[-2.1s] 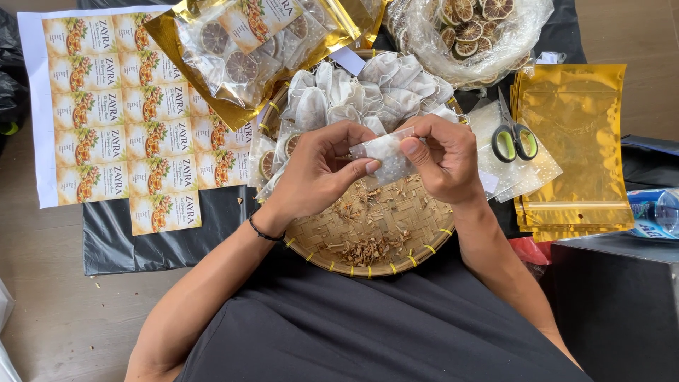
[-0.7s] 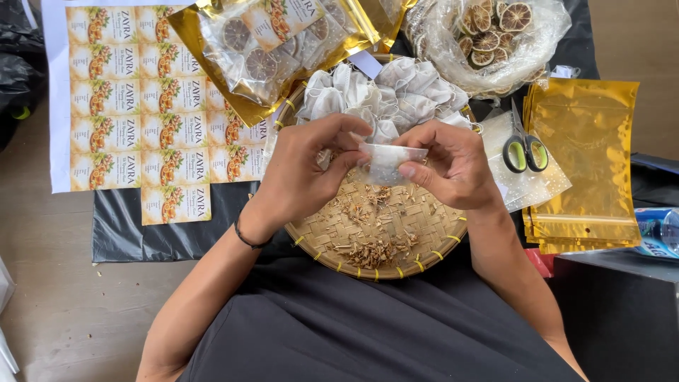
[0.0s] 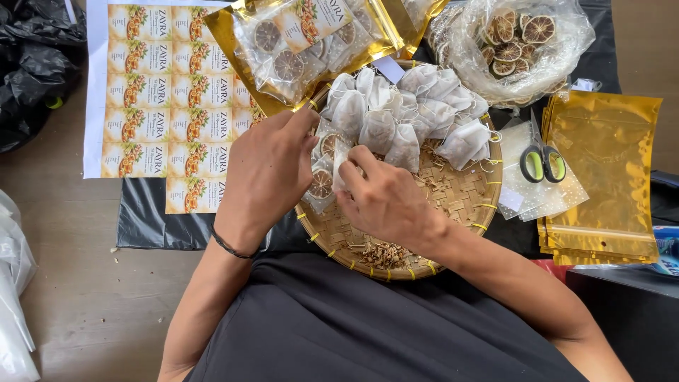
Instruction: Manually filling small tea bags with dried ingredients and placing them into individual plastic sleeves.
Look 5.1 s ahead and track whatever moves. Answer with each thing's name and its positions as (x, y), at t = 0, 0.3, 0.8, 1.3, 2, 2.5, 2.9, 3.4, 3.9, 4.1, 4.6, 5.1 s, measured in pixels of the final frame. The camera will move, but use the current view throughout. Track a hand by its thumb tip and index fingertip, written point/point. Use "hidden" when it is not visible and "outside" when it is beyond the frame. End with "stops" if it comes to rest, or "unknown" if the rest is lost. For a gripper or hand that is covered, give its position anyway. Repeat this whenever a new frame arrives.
clear dotted plastic sleeve: hidden hidden hidden hidden hidden hidden hidden hidden (574, 195) (574, 195) (574, 195) (548, 204)
left hand: (310, 140)/(315, 124) (314, 154)/(314, 138) (308, 187)/(295, 167) (305, 189)/(300, 164) (397, 174)/(381, 164) (442, 244)/(430, 237) (440, 228)/(432, 229) (436, 224)/(429, 224) stops
right hand: (339, 188)/(346, 181) (336, 190)/(344, 176) (338, 184)/(336, 163) (339, 187)/(338, 168) (380, 178)/(378, 169) (544, 155)/(537, 149) (581, 180)/(584, 170) (591, 181)/(581, 179) (612, 179)/(600, 172) (600, 185)/(587, 175) (578, 193)/(600, 174) (531, 212)/(539, 204)

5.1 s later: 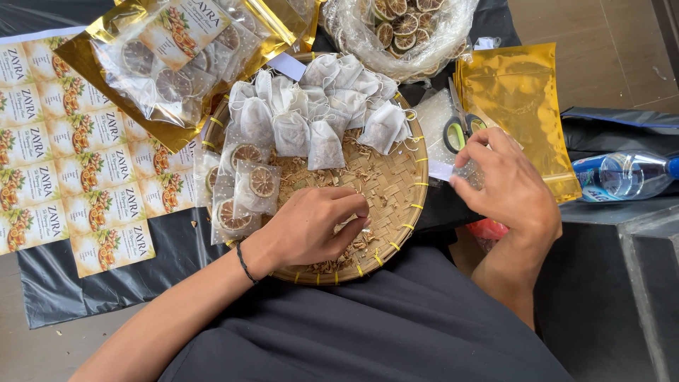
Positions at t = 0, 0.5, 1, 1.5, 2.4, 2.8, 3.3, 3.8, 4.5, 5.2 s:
clear dotted plastic sleeve: (469, 170) (478, 141) (497, 126) (500, 116) (324, 181) (342, 183) (340, 188) (343, 192) (347, 191) (334, 175)
left hand: (361, 217)/(355, 220) (361, 217)/(353, 220) (360, 216)/(352, 219) (371, 208)/(361, 218) (309, 143)/(319, 152) (335, 160)/(338, 170) (323, 149)/(330, 163) (326, 149)/(331, 164) (326, 152)/(331, 162) (322, 148)/(328, 167)
right hand: (457, 181)/(462, 171) (498, 134)/(498, 136) (526, 122)/(530, 123) (534, 109)/(535, 118) (360, 193)/(348, 181) (356, 146)/(355, 151) (357, 148)/(353, 159) (362, 142)/(359, 152) (362, 135)/(357, 146) (382, 136)/(366, 132)

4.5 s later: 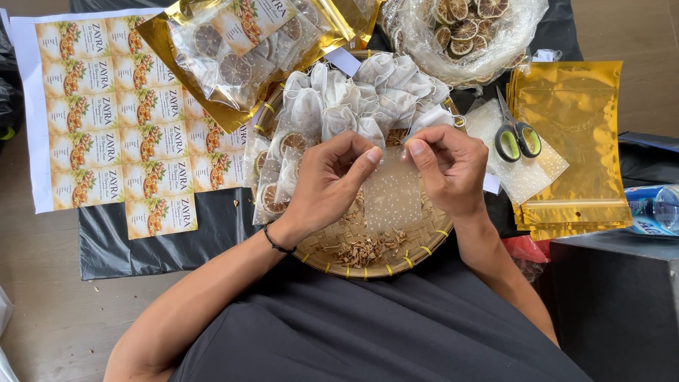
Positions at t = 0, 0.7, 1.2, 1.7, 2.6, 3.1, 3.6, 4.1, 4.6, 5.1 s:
clear dotted plastic sleeve: (392, 190) (382, 173) (375, 176) (378, 174) (376, 178) stops
white drawstring tea bag: (433, 118) (433, 118) (433, 118) (433, 118) (433, 118) (433, 118) (426, 140) (395, 166) (376, 181) (370, 189)
left hand: (377, 149)/(379, 160) (372, 145)/(376, 164) (376, 148)/(389, 141) (377, 148)/(391, 135) (379, 205)/(411, 157) (382, 200)/(394, 169) (384, 199)/(393, 171) (386, 198)/(398, 161) (384, 200)/(400, 165) (390, 203)/(401, 164)
right hand: (413, 137)/(406, 147) (436, 139)/(418, 134) (386, 157)/(378, 146) (381, 153)/(382, 157) (379, 197)/(374, 199) (450, 129)/(444, 131) (447, 134)/(440, 128) (412, 163)/(421, 161) (387, 171)/(392, 169) (393, 177)/(385, 166)

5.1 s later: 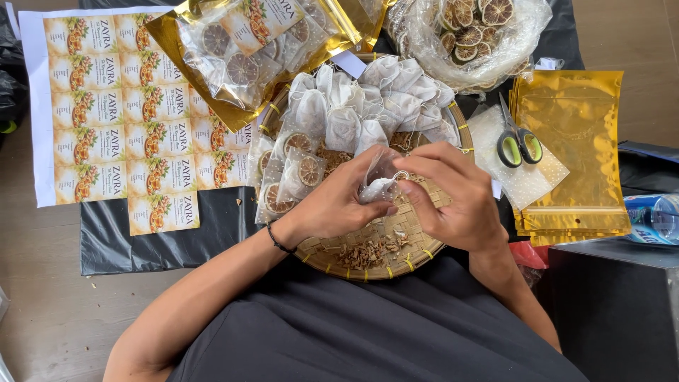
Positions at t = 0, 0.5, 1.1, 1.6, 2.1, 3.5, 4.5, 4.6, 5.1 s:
white drawstring tea bag: (378, 189) (369, 190) (383, 180) (378, 175) (376, 173) (377, 172) (376, 171) (376, 171) (367, 180)
dried citrus slice: hidden hidden hidden hidden hidden hidden (475, 52) (444, 101) (380, 170)
left hand: (395, 203)/(408, 165) (395, 204)/(411, 161) (391, 202)/(408, 167) (391, 196)/(401, 165) (388, 195)/(400, 163) (391, 193)/(400, 161) (385, 191)/(401, 159) stops
right hand: (400, 178)/(393, 166) (385, 194)/(376, 188) (410, 178)/(407, 179) (492, 44)/(485, 30) (476, 66)/(480, 30) (497, 34)/(487, 14) (483, 53)/(483, 44) (451, 100)/(456, 99) (396, 160)/(388, 161)

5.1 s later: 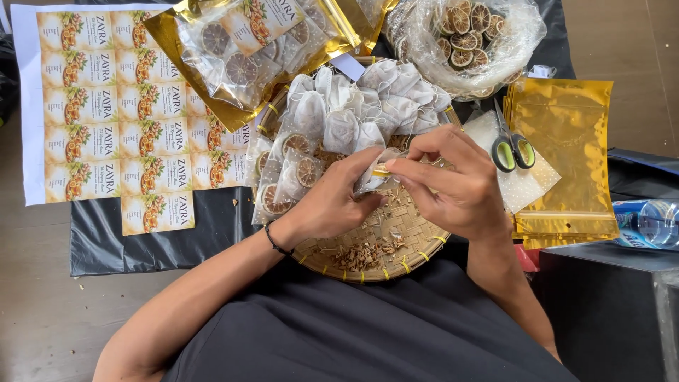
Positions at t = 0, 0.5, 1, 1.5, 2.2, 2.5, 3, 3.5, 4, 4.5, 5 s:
dried citrus slice: (382, 173) (373, 179) (376, 182) (380, 175) (378, 177) (378, 179) (376, 180) (371, 179) (368, 184) hidden hidden
left hand: (383, 195)/(397, 173) (381, 194)/(400, 168) (380, 202)/(398, 158) (378, 202)/(397, 166) (382, 199)/(398, 164) (377, 201)/(399, 165) (385, 201)/(399, 166) (386, 198)/(395, 169) (380, 204)/(400, 165) (387, 200)/(408, 162) (394, 200)/(409, 163)
right hand: (397, 163)/(389, 164) (387, 190)/(377, 166) (397, 168)/(380, 174) (391, 175)/(383, 161) (388, 187)/(387, 190) (386, 185)/(385, 188) (394, 189)/(390, 190) (395, 179)/(410, 174) (392, 178)/(390, 190) (384, 207)/(367, 194) (395, 184)/(378, 180)

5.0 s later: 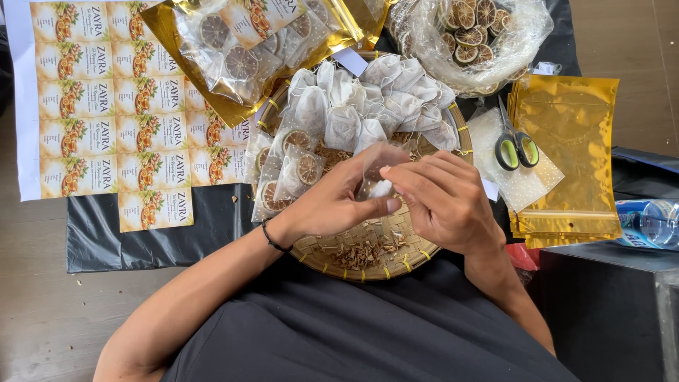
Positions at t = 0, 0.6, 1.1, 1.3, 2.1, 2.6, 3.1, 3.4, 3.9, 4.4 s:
clear dotted plastic sleeve: (379, 178) (386, 173) (389, 173) (388, 172) (388, 171) (388, 177) (392, 181) (392, 183) (397, 186) (400, 188)
white drawstring tea bag: (380, 188) (387, 175) (390, 176) (389, 175) (389, 174) (389, 178) (393, 181) (394, 182) (399, 184) (402, 187)
left hand: (397, 198)/(412, 160) (405, 189)/(412, 157) (399, 167)/(409, 153) (400, 166)/(411, 151) (395, 156)/(408, 143) (392, 156)/(408, 143) (376, 157)/(393, 147) (380, 153)/(395, 153) (377, 162)/(392, 167) (383, 165)/(394, 174)
right hand: (398, 182)/(381, 178) (398, 170)/(404, 165) (405, 159)/(410, 147) (405, 160)/(402, 152) (408, 156)/(409, 159) (410, 158)/(406, 155) (412, 157)/(414, 154) (416, 158)/(416, 158) (422, 160)/(421, 170) (426, 163)/(425, 173)

